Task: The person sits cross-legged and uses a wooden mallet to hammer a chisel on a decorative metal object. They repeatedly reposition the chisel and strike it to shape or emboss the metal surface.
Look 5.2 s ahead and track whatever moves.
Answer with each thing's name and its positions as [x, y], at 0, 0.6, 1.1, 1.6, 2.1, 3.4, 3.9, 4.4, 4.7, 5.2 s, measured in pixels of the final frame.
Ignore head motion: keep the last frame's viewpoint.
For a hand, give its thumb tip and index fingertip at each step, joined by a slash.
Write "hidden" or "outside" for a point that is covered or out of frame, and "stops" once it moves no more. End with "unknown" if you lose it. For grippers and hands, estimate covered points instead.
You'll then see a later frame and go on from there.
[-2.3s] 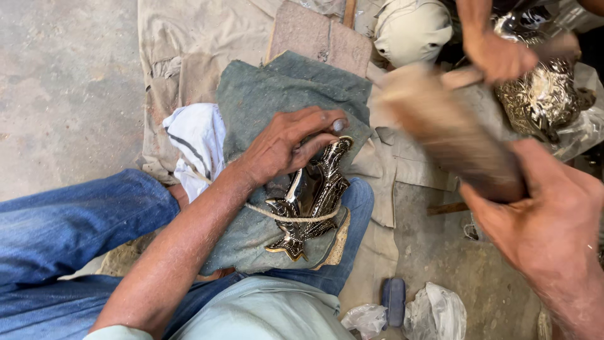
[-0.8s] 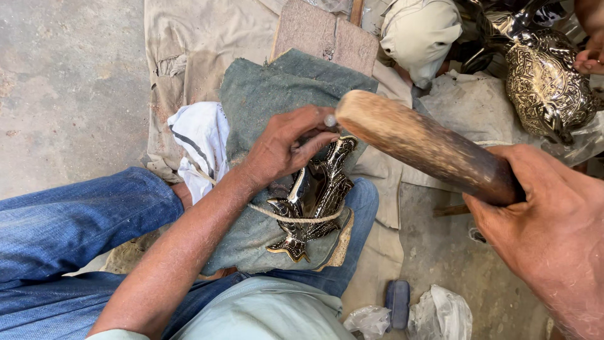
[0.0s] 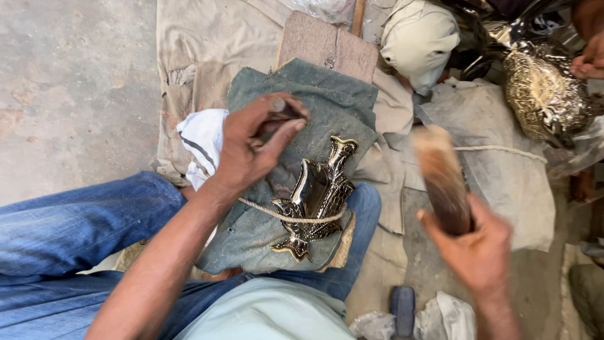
wooden mallet stick: [444, 184] [382, 216] [438, 128] [426, 107] [377, 136] [384, 135] [447, 149] [425, 119] [442, 141] [429, 128]
small steel chisel: [279, 110] [313, 139] [315, 140] [310, 140] [318, 143] [317, 143] [320, 148] [317, 146] [318, 146] [313, 143]
left hand: [303, 133]/[300, 116] [312, 161]/[316, 132] [314, 160]/[315, 135] [311, 161]/[310, 136] [314, 164]/[318, 138] [314, 167]/[319, 139] [312, 169]/[322, 145] [311, 166]/[322, 137] [309, 168]/[320, 140] [310, 165]/[318, 134]
right hand: [425, 215]/[439, 209] [360, 235]/[368, 225] [398, 181]/[407, 162] [407, 152]/[409, 128] [419, 167]/[405, 141] [425, 176]/[414, 151] [419, 166]/[415, 142] [413, 172]/[414, 146] [411, 158]/[420, 128] [406, 171]/[409, 141]

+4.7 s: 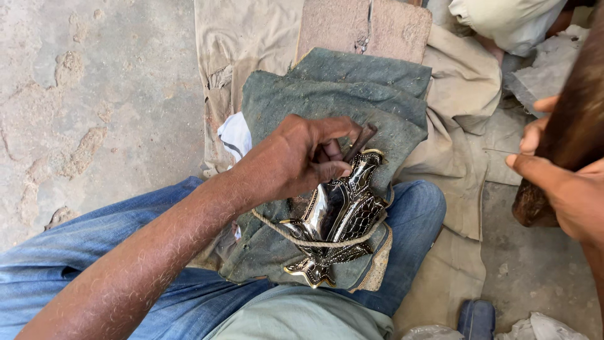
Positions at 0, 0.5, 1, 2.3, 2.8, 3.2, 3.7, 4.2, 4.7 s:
wooden mallet stick: [569, 127] [548, 106] [530, 101] [459, 137] [499, 98] [540, 87] [598, 69] [505, 76] outside
small steel chisel: [359, 144] [353, 141] [353, 139] [354, 138] [350, 136] [346, 135] [345, 132] [338, 134] [341, 136]
left hand: [347, 173]/[363, 137] [348, 168]/[361, 128] [347, 164]/[359, 121] [344, 161]/[360, 122] [343, 160]/[357, 120] [341, 160]/[354, 119] [340, 161]/[349, 120] [337, 161]/[343, 122] [336, 167]/[341, 129]
right hand: [509, 153]/[528, 108] [500, 169]/[509, 126] [486, 166]/[492, 131] [504, 175]/[504, 128] [514, 172]/[507, 129] [504, 173]/[500, 121] [533, 155]/[543, 118] [564, 157]/[566, 111] [552, 126]/[577, 98]

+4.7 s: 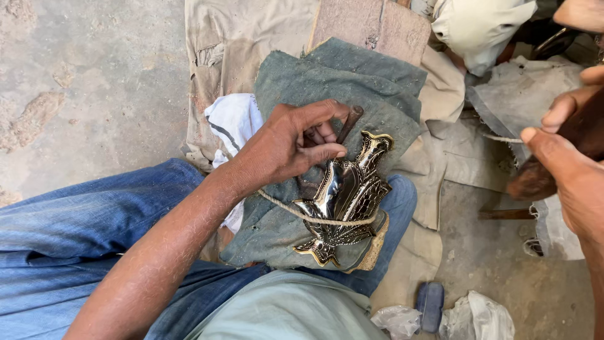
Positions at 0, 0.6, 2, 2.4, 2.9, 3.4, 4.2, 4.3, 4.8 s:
wooden mallet stick: [571, 142] [468, 202] [397, 241] [499, 249] [485, 238] [550, 275] [487, 244] [441, 245] [507, 237]
small steel chisel: [347, 127] [280, 199] [313, 196] [352, 196] [359, 210] stops
left hand: [340, 156]/[348, 120] [285, 219]/[285, 191] [318, 213]/[322, 194] [342, 215]/[358, 187] [344, 225]/[369, 198] [346, 226]/[368, 204] [345, 223]/[370, 202] stops
right hand: [514, 134]/[534, 113] [388, 229]/[404, 215] [379, 256]/[387, 250] [419, 286]/[441, 260] [452, 287]/[476, 257] [489, 275]/[493, 258] [450, 277]/[466, 255] [452, 276]/[468, 255] [455, 276]/[475, 253]

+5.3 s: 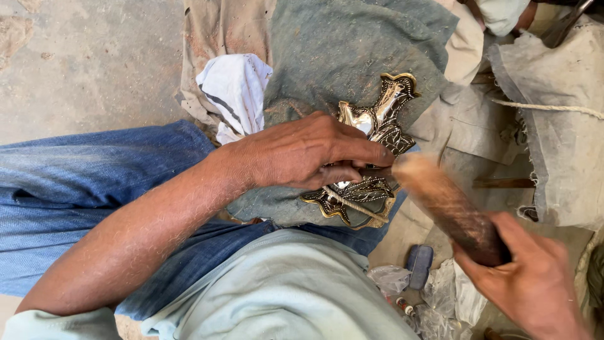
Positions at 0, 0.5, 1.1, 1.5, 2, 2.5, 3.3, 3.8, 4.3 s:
wooden mallet stick: [451, 210] [501, 203] [499, 200] [493, 195] [483, 189] [474, 187] [468, 180] [553, 156] [462, 168]
small steel chisel: [377, 172] [375, 170] [372, 168] [371, 166] [372, 160] [370, 156] [368, 150] [364, 147] [362, 142]
left hand: [360, 183]/[390, 161] [361, 179]/[391, 157] [359, 176]/[386, 155] [358, 175]/[385, 153] [355, 171]/[382, 147] [354, 167]/[381, 142] [354, 165]/[383, 134] [352, 162]/[380, 128] [350, 158]/[367, 133]
right hand: [455, 246]/[473, 225] [456, 242]/[475, 220] [455, 240]/[473, 220] [459, 235]/[477, 212] [461, 230]/[478, 206] [462, 229]/[477, 203] [461, 218]/[481, 193] [473, 214]/[496, 191] [481, 204]/[497, 183]

